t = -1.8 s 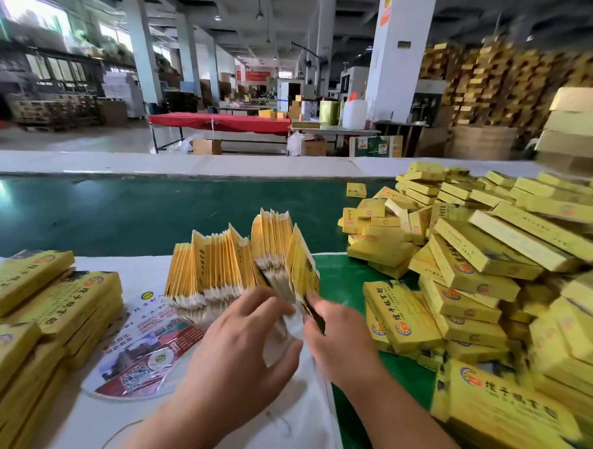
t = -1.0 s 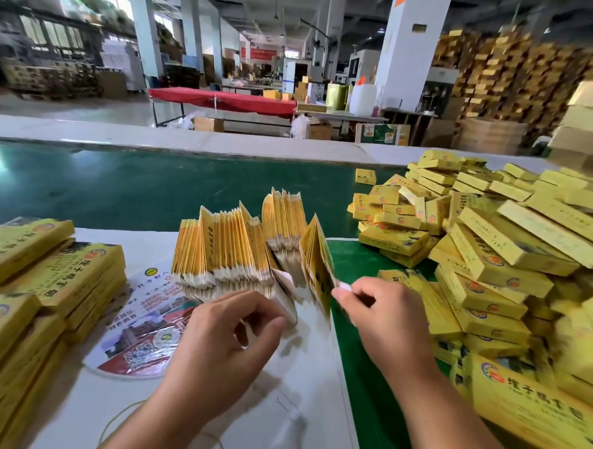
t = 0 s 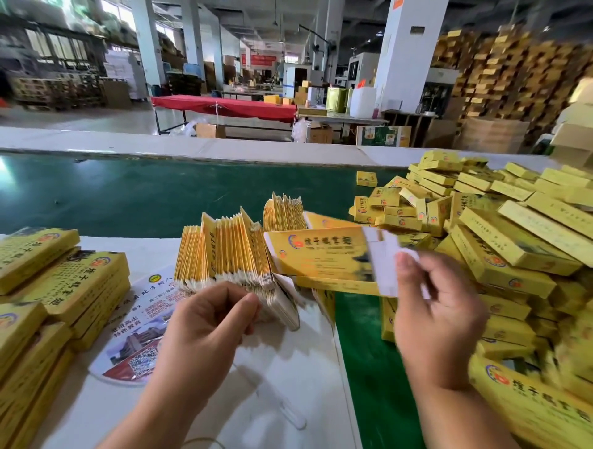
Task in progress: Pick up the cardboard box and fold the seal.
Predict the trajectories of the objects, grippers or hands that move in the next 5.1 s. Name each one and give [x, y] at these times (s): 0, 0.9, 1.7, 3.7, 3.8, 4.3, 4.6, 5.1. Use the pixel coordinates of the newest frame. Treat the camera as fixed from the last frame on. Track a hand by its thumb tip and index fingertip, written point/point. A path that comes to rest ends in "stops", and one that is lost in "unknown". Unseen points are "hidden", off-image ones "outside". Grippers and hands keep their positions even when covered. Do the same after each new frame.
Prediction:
yellow printed cardboard box: [334, 259] [332, 281] [316, 297] [263, 361] [264, 372] [271, 377] [269, 350] [278, 340]
yellow printed cardboard box: [329, 222] [303, 238] [326, 257] stops
left hand: [257, 299]/[259, 315] [275, 303]/[269, 322] [244, 291]/[257, 308] [291, 317]/[279, 304] [289, 298]/[285, 311] [283, 339]/[305, 334] [275, 330]/[298, 319] [284, 308]/[285, 301]
right hand: [409, 255]/[401, 254] [436, 250]/[423, 253] [396, 266]/[388, 261] [278, 335]/[287, 268] [278, 338]/[282, 292] [305, 321]/[322, 342] [285, 333]/[311, 268] [284, 316]/[291, 301]

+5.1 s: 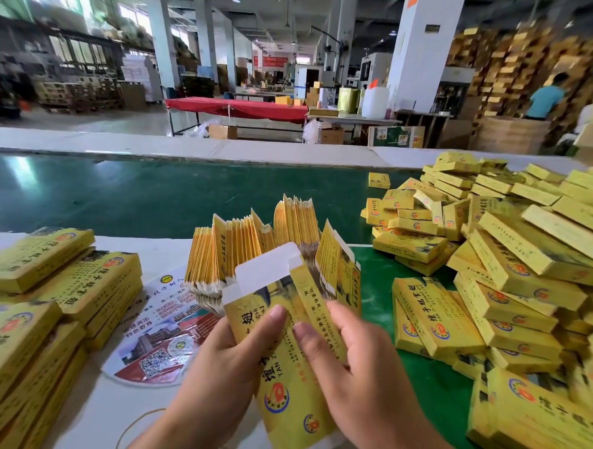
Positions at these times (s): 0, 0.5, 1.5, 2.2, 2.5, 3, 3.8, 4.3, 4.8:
yellow printed cardboard box: [289, 347] [274, 349] [301, 359] [300, 374] [307, 381] [291, 381] [288, 394] [286, 378] [297, 346]
left hand: [296, 315]/[296, 307] [298, 329]/[288, 313] [307, 331]/[300, 321] [301, 334]/[283, 284] [301, 344]/[287, 330] [290, 330]/[274, 272] [291, 324]/[286, 322] [311, 334]/[289, 299] [325, 387]/[298, 289]
right hand: [295, 324]/[303, 308] [278, 345]/[270, 336] [320, 307]/[313, 330] [326, 321]/[331, 333] [321, 323]/[334, 340] [310, 337]/[304, 287] [314, 326]/[305, 320] [313, 314]/[313, 327] [320, 309]/[323, 328]

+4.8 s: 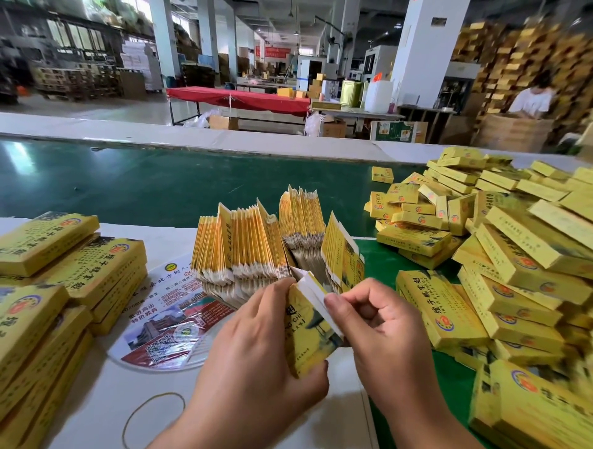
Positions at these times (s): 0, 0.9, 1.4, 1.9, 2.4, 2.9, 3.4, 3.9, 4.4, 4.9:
yellow printed cardboard box: [306, 333] [307, 343] [301, 358] [305, 311] [303, 318] [306, 325] [305, 329] [304, 328] [306, 336] [306, 336]
left hand: [333, 373]/[307, 278] [330, 381]/[312, 278] [337, 356]/[315, 275] [288, 322]/[294, 291] [292, 315]/[286, 268] [281, 312]/[284, 276] [298, 316]/[294, 307] [289, 306]/[282, 250] [289, 309]/[297, 294] [290, 302]/[296, 290]
right hand: [330, 297]/[332, 317] [314, 310]/[315, 327] [335, 292]/[328, 292] [349, 282]/[328, 301] [324, 310]/[325, 292] [328, 305]/[330, 290] [327, 306]/[331, 307] [325, 307]/[339, 252] [330, 313]/[325, 295] [325, 306]/[325, 292]

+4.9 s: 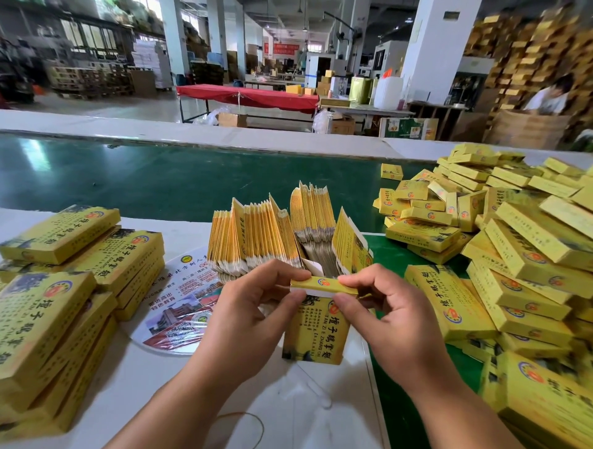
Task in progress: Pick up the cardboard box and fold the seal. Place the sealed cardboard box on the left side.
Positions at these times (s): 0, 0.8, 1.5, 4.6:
yellow printed cardboard box: [318, 324] [319, 304] [328, 313] hidden
yellow printed cardboard box: [352, 244] [352, 244] [352, 244] [360, 263]
left hand: [303, 291]/[309, 280] [333, 342]/[308, 268] [337, 358]/[318, 273] [257, 368]/[246, 365]
right hand: [337, 295]/[337, 283] [344, 282]/[343, 296] [345, 288]/[341, 290] [343, 304]/[368, 257]

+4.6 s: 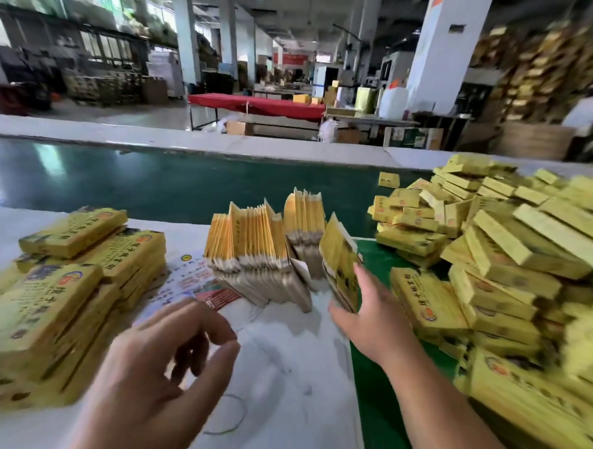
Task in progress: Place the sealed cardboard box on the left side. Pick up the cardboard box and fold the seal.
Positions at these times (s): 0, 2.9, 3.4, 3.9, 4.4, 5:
yellow printed cardboard box: [341, 261] [274, 329] [284, 314] [292, 310] [302, 318] [302, 316]
left hand: [237, 341]/[229, 340] [312, 347]/[326, 341] [299, 296]/[309, 294] [277, 267]/[295, 287] [289, 276]/[308, 296] [303, 287]/[308, 298]
right hand: [327, 300]/[353, 257] [307, 304]/[311, 312] [301, 297]/[295, 281] [304, 292]/[300, 306] [324, 276]/[321, 311] [322, 290]/[323, 260]

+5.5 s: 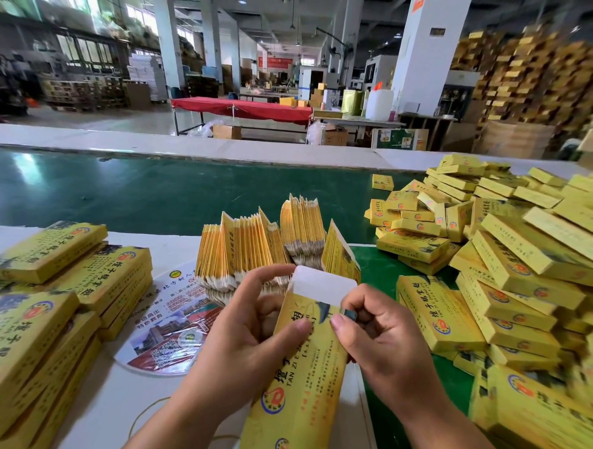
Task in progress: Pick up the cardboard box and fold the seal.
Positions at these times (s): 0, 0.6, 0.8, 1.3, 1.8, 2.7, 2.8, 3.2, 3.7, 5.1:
yellow printed cardboard box: [301, 366] [313, 373] [298, 370] [305, 384] [302, 386] [310, 339] [308, 335] [317, 328] [312, 334] [342, 336]
left hand: [314, 326]/[298, 275] [308, 325]/[294, 320] [302, 325]/[286, 272] [303, 330]/[294, 319] [297, 310]/[295, 324] [357, 374]/[308, 306] [347, 369]/[307, 301] [339, 375]/[315, 291] [333, 368]/[299, 297] [338, 394]/[330, 277]
right hand: [333, 320]/[344, 336] [327, 319]/[333, 302] [321, 325]/[321, 278] [325, 323]/[313, 309] [322, 327]/[311, 311] [319, 311]/[324, 315] [320, 310]/[323, 317] [338, 302]/[338, 323] [325, 309]/[318, 310] [377, 281]/[363, 284]

